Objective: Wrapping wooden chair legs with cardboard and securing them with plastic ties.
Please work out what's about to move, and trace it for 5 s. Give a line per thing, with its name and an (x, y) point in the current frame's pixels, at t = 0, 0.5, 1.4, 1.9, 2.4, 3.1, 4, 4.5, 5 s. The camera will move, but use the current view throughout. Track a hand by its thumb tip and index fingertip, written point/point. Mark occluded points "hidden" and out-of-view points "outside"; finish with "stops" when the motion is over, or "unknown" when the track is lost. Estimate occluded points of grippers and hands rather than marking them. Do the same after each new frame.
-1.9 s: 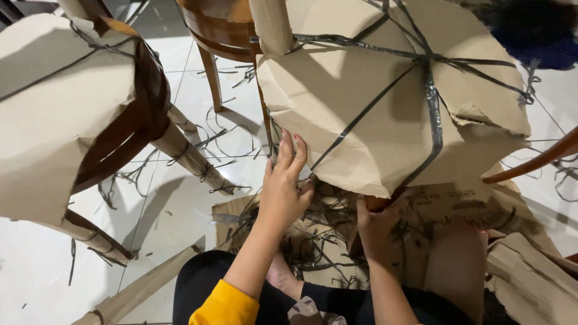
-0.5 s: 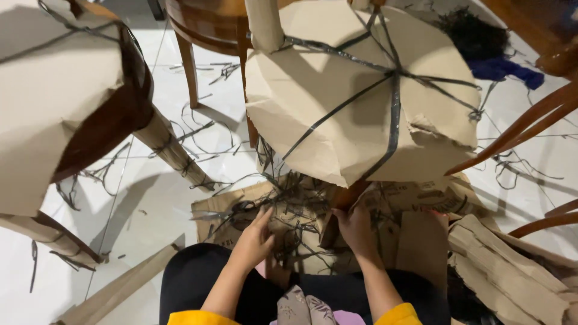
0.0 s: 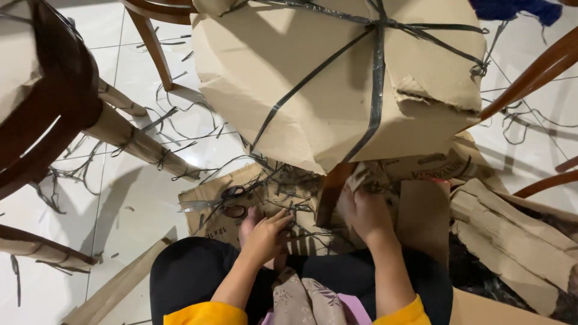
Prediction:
small brown cardboard wrap: (353, 188) (341, 198) (327, 200) (311, 198) (301, 199) (306, 199) stops
black plastic tie: hidden hidden hidden (285, 248) (290, 259) (326, 249) (325, 230) (332, 234) (280, 191)
left hand: (283, 241)/(293, 215) (284, 244)/(301, 223) (287, 252)/(292, 242) (280, 252)/(278, 248) (288, 265)/(287, 260) (309, 247)/(314, 255) (294, 230)/(300, 238) (298, 229)/(300, 239) (273, 194)/(276, 192)
right hand: (345, 190)/(350, 201) (341, 196)/(342, 188) (315, 185)/(336, 171) (307, 188)/(311, 185) (292, 193)/(300, 188) (331, 238)/(323, 234) (357, 226)/(364, 235) (377, 227)/(381, 228) (347, 166)/(352, 174)

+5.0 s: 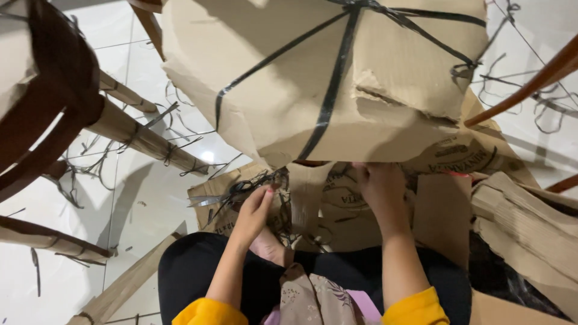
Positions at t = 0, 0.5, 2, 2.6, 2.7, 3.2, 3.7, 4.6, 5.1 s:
small brown cardboard wrap: (306, 194) (306, 194) (313, 192) (306, 195) (306, 195) (310, 192) (326, 186) (293, 179) (292, 171)
black plastic tie: (282, 183) (288, 178) (313, 183) (286, 172) (286, 172) (302, 180) (328, 175) (305, 187) (304, 189)
left hand: (275, 187)/(279, 184) (282, 159)/(283, 153) (304, 189)/(314, 179) (266, 172)/(286, 168) (260, 172)/(278, 166) (290, 190)/(305, 191) (321, 183)/(326, 172) (288, 186)/(298, 177) (309, 200)/(321, 201)
right hand: (353, 157)/(358, 165) (339, 156)/(338, 157) (337, 189)/(328, 171) (307, 170)/(331, 164) (301, 169)/(329, 163) (307, 168)/(330, 162) (332, 172)/(331, 170) (311, 194)/(312, 192) (305, 197)/(301, 195)

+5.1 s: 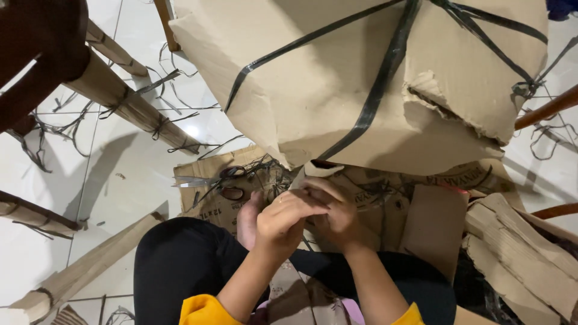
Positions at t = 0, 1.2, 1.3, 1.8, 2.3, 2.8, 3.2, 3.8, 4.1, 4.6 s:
black plastic tie: (309, 190) (308, 192) (304, 192) (313, 180) (310, 178) (314, 184) (315, 169) (325, 173) (331, 179) (338, 176)
left hand: (314, 203)/(327, 207) (316, 185)/(319, 183) (317, 183)/(318, 184) (315, 177)/(316, 173) (301, 181)/(295, 182) (306, 183)/(304, 188) (292, 164)/(295, 168) (319, 176)/(316, 180) (328, 177)/(326, 181) (333, 179)/(333, 181)
right hand: (308, 199)/(304, 195) (306, 196)/(309, 192) (308, 195)/(312, 188) (327, 186)/(314, 187) (325, 185)/(321, 189) (322, 188)/(322, 187) (338, 166)/(340, 170) (337, 166)/(338, 167) (341, 179)/(344, 177) (336, 185)/(337, 183)

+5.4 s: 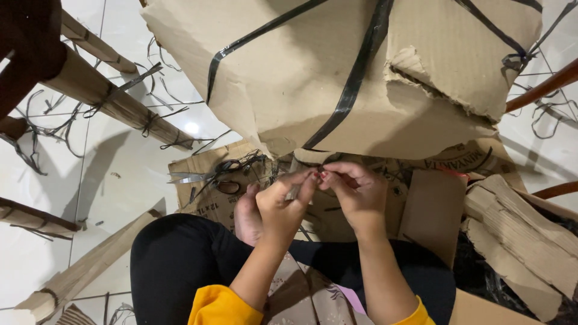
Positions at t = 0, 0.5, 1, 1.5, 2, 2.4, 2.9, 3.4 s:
left hand: (315, 176)/(314, 174) (315, 182)/(316, 184) (321, 204)/(322, 185) (323, 184)/(300, 164) (308, 171)/(303, 173) (297, 169)/(286, 188) (274, 204)/(272, 193) (295, 260)/(294, 241)
right hand: (325, 173)/(326, 168) (326, 169)/(327, 167) (318, 166)/(319, 168) (327, 165)/(322, 167) (323, 167)/(326, 165) (329, 157)/(329, 163) (337, 201)/(336, 194) (309, 240)/(317, 238)

